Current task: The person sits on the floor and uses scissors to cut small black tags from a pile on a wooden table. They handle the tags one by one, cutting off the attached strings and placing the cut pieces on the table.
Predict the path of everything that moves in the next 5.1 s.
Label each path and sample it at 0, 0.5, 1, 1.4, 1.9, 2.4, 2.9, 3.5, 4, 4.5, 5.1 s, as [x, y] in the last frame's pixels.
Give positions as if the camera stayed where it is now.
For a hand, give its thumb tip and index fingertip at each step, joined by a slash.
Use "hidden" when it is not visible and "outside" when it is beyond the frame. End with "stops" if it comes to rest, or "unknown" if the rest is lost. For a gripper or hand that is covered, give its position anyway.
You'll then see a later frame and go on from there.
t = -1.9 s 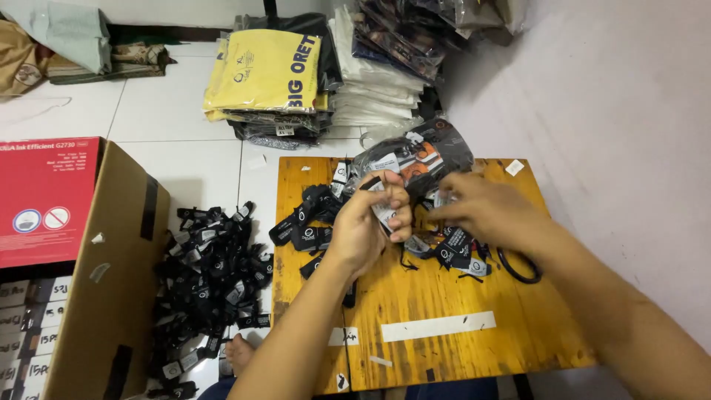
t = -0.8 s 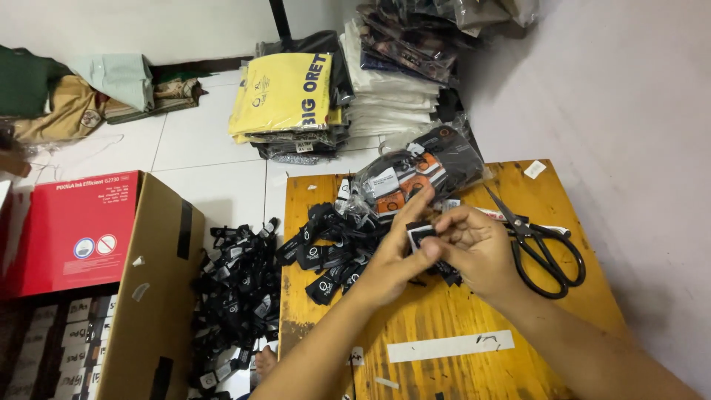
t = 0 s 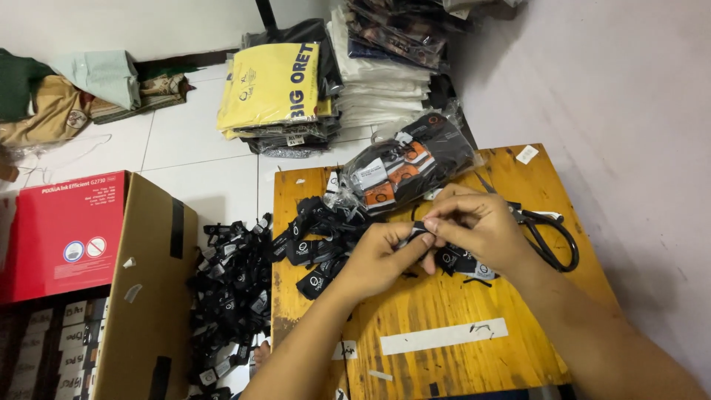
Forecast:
small red-handled thread snips: hidden hidden [436, 238] [434, 226] [430, 207] hidden hidden hidden hidden hidden hidden
small bunch of black fabric tags: [418, 233] [409, 229] [405, 219] [402, 221] [397, 215] [401, 220] [402, 222] [400, 222] [402, 223] [402, 222] [413, 233]
left hand: [437, 237]/[433, 261] [424, 225]/[432, 238] [420, 214]/[422, 246] [416, 219]/[425, 241] [411, 212]/[416, 237] [417, 218]/[418, 241] [422, 223]/[410, 256] [417, 221]/[403, 260] [419, 221]/[406, 258] [418, 223]/[415, 249] [426, 233]/[418, 264]
right hand: [426, 227]/[422, 220] [455, 194]/[451, 193] [439, 247]/[440, 234] [446, 247]/[457, 240] [456, 201]/[425, 195] [434, 219]/[419, 217] [431, 220]/[415, 217] [434, 222]/[419, 215] [433, 218]/[418, 220] [430, 211]/[414, 208] [424, 217]/[425, 250]

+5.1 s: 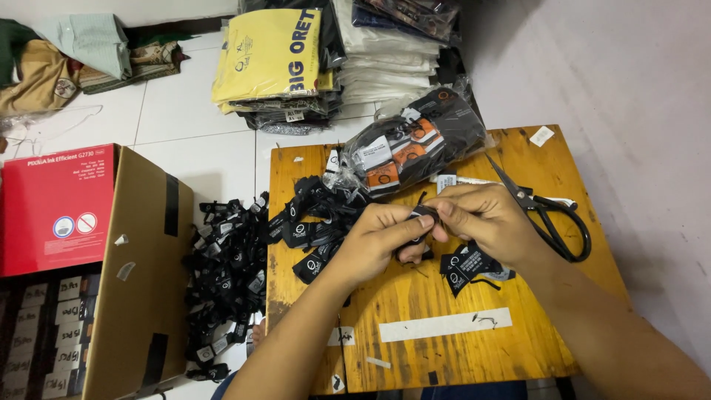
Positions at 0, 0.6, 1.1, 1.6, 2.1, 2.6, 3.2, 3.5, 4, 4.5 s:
small red-handled thread snips: hidden hidden [460, 200] [467, 201] [469, 206] [468, 205] [470, 205] [482, 189] [492, 173] [493, 175]
small bunch of black fabric tags: [420, 219] [420, 218] [417, 209] [424, 223] [425, 223] [425, 231] [430, 218] [436, 219] [429, 211] [428, 210]
left hand: [434, 220]/[424, 253] [437, 218]/[425, 251] [435, 204]/[444, 225] [465, 224]/[442, 245] [459, 210]/[438, 249] [457, 236]/[436, 262] [443, 220]/[447, 243] [447, 226]/[446, 254] [438, 218]/[448, 233] [438, 213]/[446, 230]
right hand: [433, 202]/[432, 238] [435, 203]/[419, 216] [457, 200]/[424, 199] [429, 211]/[432, 198] [435, 204]/[429, 203] [430, 220]/[429, 209] [431, 219]/[428, 200] [444, 191]/[441, 191] [474, 164]/[458, 181] [461, 176]/[457, 181]

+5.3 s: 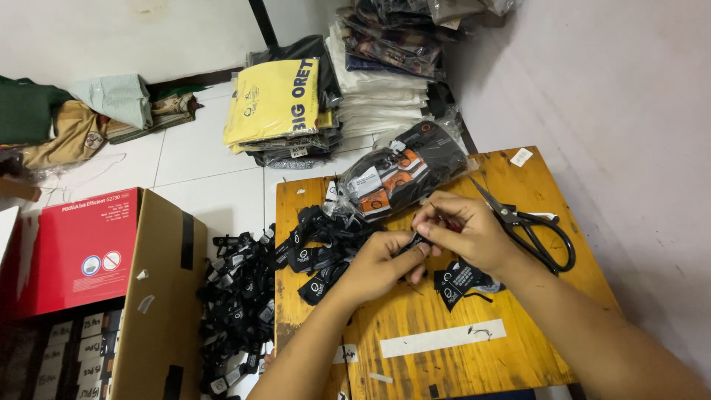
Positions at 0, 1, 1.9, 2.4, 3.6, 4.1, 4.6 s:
small red-handled thread snips: [447, 222] hidden hidden [430, 216] [418, 221] stops
small bunch of black fabric tags: [416, 242] [421, 232] [423, 234] [407, 224] [396, 232] [401, 233] [402, 233]
left hand: [436, 248]/[426, 280] [420, 227]/[426, 250] [423, 229]/[424, 256] [405, 223]/[413, 241] [417, 225]/[422, 229] [421, 228]/[428, 231] [425, 228]/[431, 229]
right hand: [415, 230]/[414, 225] [433, 208]/[431, 248] [431, 211]/[431, 254] [436, 199]/[430, 242] [431, 207]/[431, 255] stops

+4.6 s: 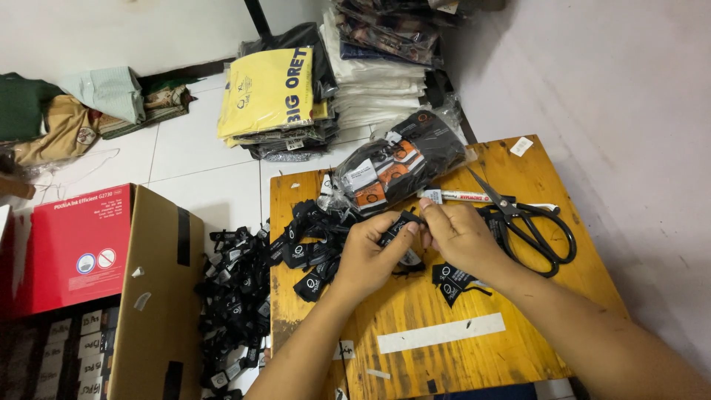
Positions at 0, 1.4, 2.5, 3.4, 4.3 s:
small red-handled thread snips: [418, 218] [450, 205] hidden [453, 211] hidden
small bunch of black fabric tags: [398, 228] [409, 237] [366, 211] [401, 234] [390, 220]
black fabric tag with white print: [457, 281] [457, 281] [446, 291] hidden hidden
left hand: [420, 223]/[427, 223] [422, 228]/[440, 229] [356, 197]/[388, 187] [396, 217]/[415, 203] [377, 207]/[412, 216]
right hand: [423, 201]/[423, 247] [419, 218]/[417, 210] [449, 310]/[437, 297] [403, 228]/[408, 214] [451, 275]/[444, 255]

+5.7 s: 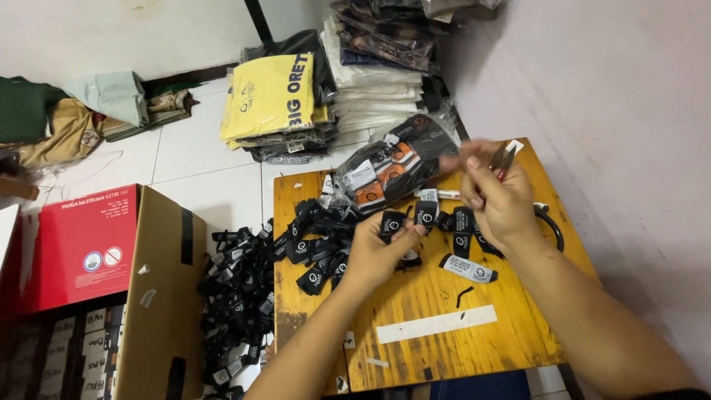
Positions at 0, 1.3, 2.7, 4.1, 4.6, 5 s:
small red-handled thread snips: [501, 162] [456, 196] hidden [450, 201] [421, 212] [421, 208]
small bunch of black fabric tags: [394, 224] [396, 226] [379, 222] [378, 217] [369, 212] [372, 213]
left hand: [425, 230]/[416, 230] [421, 230]/[419, 222] [405, 219]/[405, 216] [405, 216]/[403, 213] [393, 207]/[394, 204] [397, 209]/[397, 206]
right hand: [471, 160]/[463, 145] [419, 219]/[417, 180] [433, 189]/[435, 230] [421, 213]/[418, 216] [425, 193]/[432, 235] [428, 189]/[432, 230]

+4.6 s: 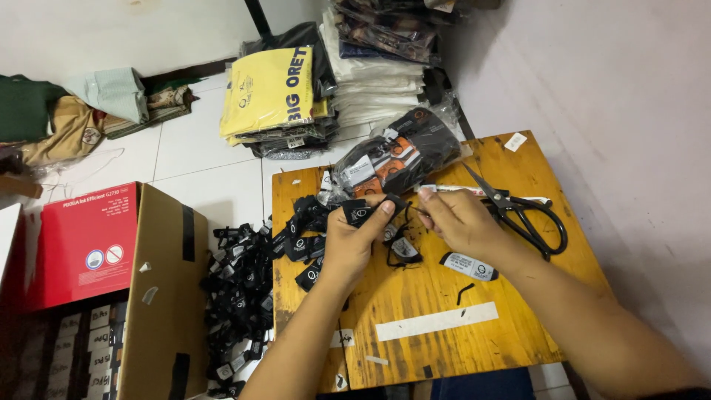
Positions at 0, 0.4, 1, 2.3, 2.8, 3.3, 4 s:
small red-handled thread snips: [420, 209] [419, 205] [418, 208] hidden hidden [440, 195] hidden
small bunch of black fabric tags: [367, 210] [369, 211] [370, 212] [381, 220] [384, 221] [378, 216] [364, 210]
left hand: [391, 204]/[392, 202] [395, 207]/[395, 203] [397, 207]/[396, 204] [415, 217]/[411, 211] [414, 219]/[411, 215] [405, 212]/[403, 208] [392, 201]/[391, 199]
right hand: [424, 190]/[431, 233] [426, 185]/[431, 228] [423, 189]/[428, 235] [422, 191]/[420, 232] [422, 190]/[422, 232] [424, 188]/[421, 211] [427, 182]/[418, 225]

